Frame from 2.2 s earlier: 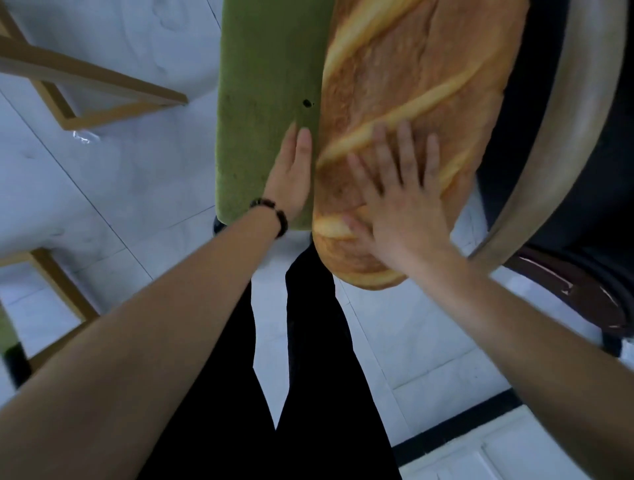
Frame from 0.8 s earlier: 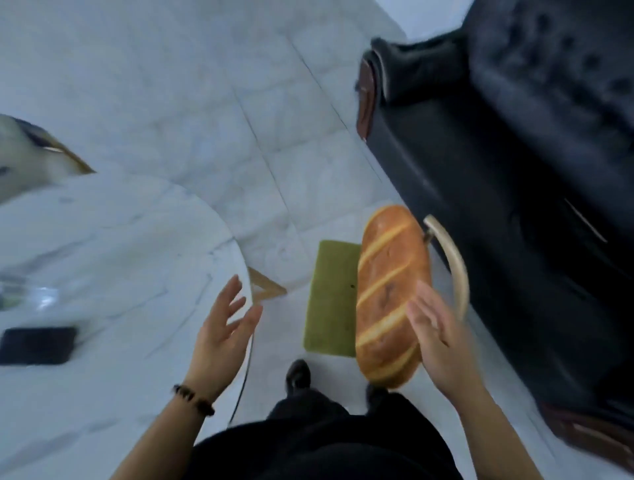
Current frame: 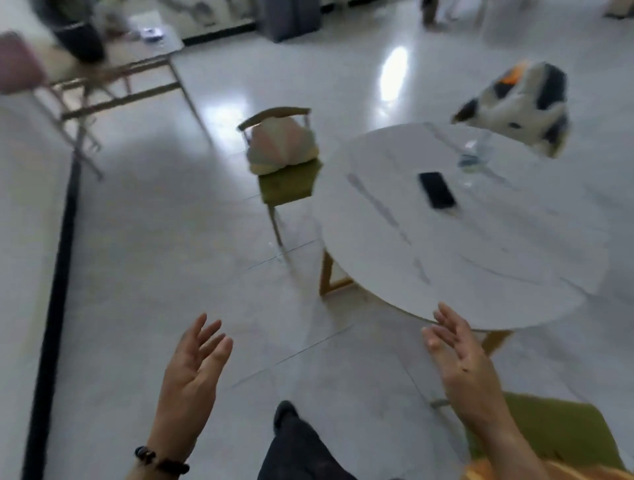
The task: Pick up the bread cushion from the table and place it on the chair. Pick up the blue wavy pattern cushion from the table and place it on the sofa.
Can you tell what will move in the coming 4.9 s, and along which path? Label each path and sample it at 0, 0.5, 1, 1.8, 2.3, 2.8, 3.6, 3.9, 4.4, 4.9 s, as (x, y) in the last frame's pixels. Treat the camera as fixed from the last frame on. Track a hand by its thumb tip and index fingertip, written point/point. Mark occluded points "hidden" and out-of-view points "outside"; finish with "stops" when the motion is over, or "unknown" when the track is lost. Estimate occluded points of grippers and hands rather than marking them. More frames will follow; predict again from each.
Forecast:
blue wavy pattern cushion: hidden hidden hidden (67, 10) (67, 10) (67, 10) (35, 14) (28, 7) (45, 8) (65, 16)
left hand: (225, 343)/(209, 312) (32, 307)/(24, 295) (43, 182)/(31, 179) (10, 71)/(6, 72) (32, 36)/(28, 37) (50, 28)/(46, 25) outside outside (77, 16)/(70, 12) (79, 33)/(82, 36)
right hand: (424, 334)/(435, 303) (190, 251)/(205, 228) (155, 168)/(168, 157) (85, 62)/(96, 56) (88, 37)/(95, 32) (82, 22)/(90, 19) outside outside outside/(93, 5) outside

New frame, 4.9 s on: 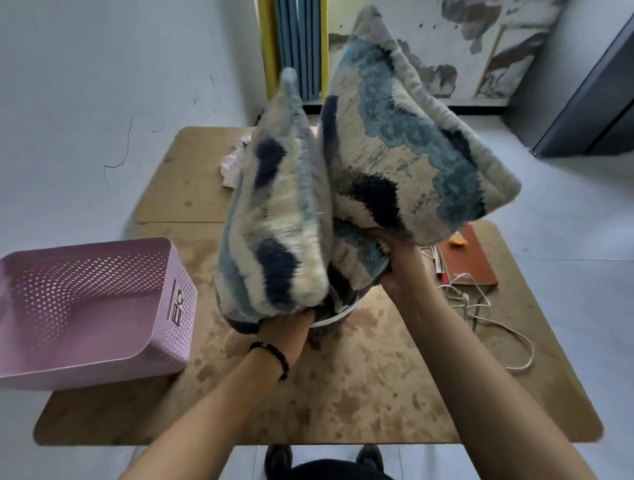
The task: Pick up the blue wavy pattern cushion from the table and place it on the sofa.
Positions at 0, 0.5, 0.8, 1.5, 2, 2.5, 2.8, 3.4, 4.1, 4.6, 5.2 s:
blue wavy pattern cushion: (401, 158) (496, 114) (627, 130) outside hidden hidden hidden hidden hidden hidden hidden
blue wavy pattern cushion: (277, 218) (274, 202) (274, 206) (317, 326) hidden hidden hidden hidden hidden hidden hidden
left hand: (301, 321)/(305, 316) (323, 337)/(313, 300) (330, 325)/(322, 292) outside unknown
right hand: (363, 235)/(365, 219) (526, 115)/(499, 101) (581, 188)/(569, 170) unknown

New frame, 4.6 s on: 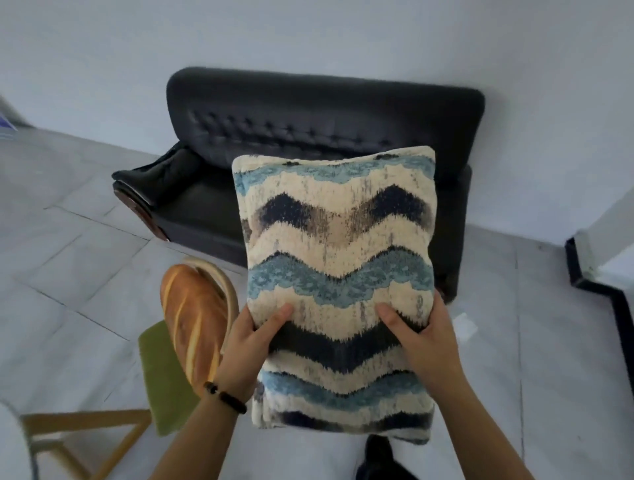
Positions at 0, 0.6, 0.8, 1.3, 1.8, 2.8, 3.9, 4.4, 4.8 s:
blue wavy pattern cushion: (339, 289) (246, 142) (232, 123) (194, 108) (198, 143) (228, 153) stops
left hand: (290, 308)/(289, 292) (223, 156)/(220, 159) (211, 136)/(210, 136) (172, 86)/(161, 105) (176, 141)/(176, 147) (205, 149)/(195, 149) (216, 145)/(219, 137) (225, 143)/(226, 137) (210, 177)/(216, 160)
right hand: (381, 307)/(402, 275) (271, 143)/(282, 128) (253, 124)/(267, 115) (208, 120)/(214, 111) (206, 153)/(215, 137) (238, 164)/(257, 166) (228, 150)/(234, 142) (251, 152)/(259, 144) (222, 181)/(223, 165)

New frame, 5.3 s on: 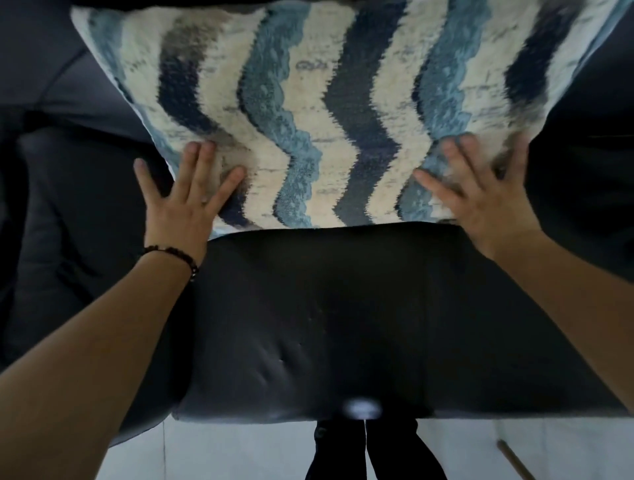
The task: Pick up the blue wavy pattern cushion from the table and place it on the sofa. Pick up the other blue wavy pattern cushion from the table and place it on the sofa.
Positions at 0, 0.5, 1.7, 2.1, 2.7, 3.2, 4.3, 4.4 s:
left hand: (194, 210)/(234, 166) (269, 191)/(240, 64) unknown
right hand: (471, 210)/(424, 164) (420, 175)/(473, 21) unknown

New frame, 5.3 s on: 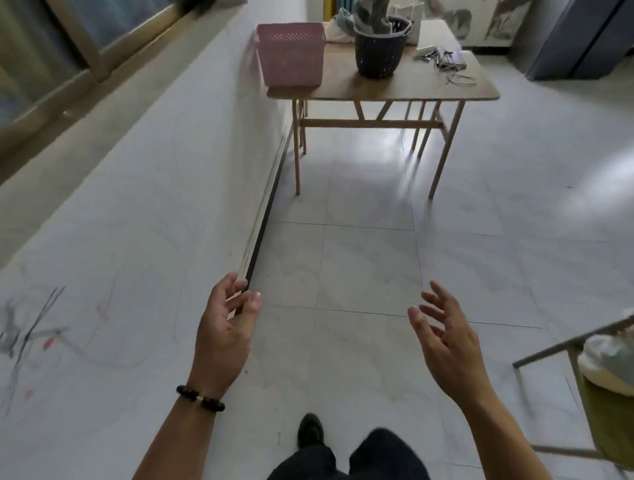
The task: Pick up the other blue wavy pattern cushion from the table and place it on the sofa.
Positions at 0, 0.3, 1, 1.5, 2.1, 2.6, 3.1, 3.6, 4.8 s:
blue wavy pattern cushion: (371, 15) (371, 15) (371, 15) (371, 15) (397, 11) outside outside (433, 26) outside
left hand: (254, 295)/(239, 271) (307, 174)/(299, 161) (318, 64)/(311, 59) (344, 6)/(339, 8) outside (352, 37)/(353, 36) outside outside outside
right hand: (412, 311)/(429, 280) (406, 200)/(421, 186) (373, 72)/(382, 67) (377, 18)/(391, 14) (373, 20)/(384, 20) outside outside outside outside

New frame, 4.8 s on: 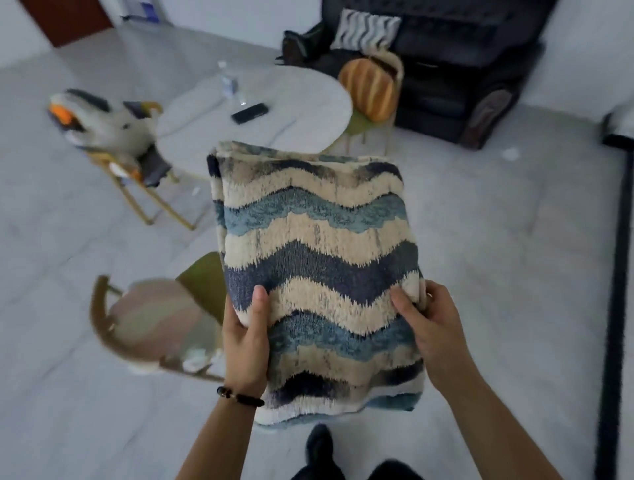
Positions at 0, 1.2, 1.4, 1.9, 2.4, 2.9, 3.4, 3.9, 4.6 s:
blue wavy pattern cushion: (322, 282) outside outside outside outside (432, 0) (430, 36) (434, 26) (434, 28)
left hand: (262, 281)/(255, 269) outside outside outside outside (416, 1)/(414, 10) (420, 36)/(417, 26) (422, 21)/(421, 22) (421, 24)/(419, 23)
right hand: (391, 292)/(401, 284) outside outside outside outside (439, 12)/(442, 6) (438, 38)/(439, 39) (451, 32)/(450, 28) (449, 32)/(459, 33)

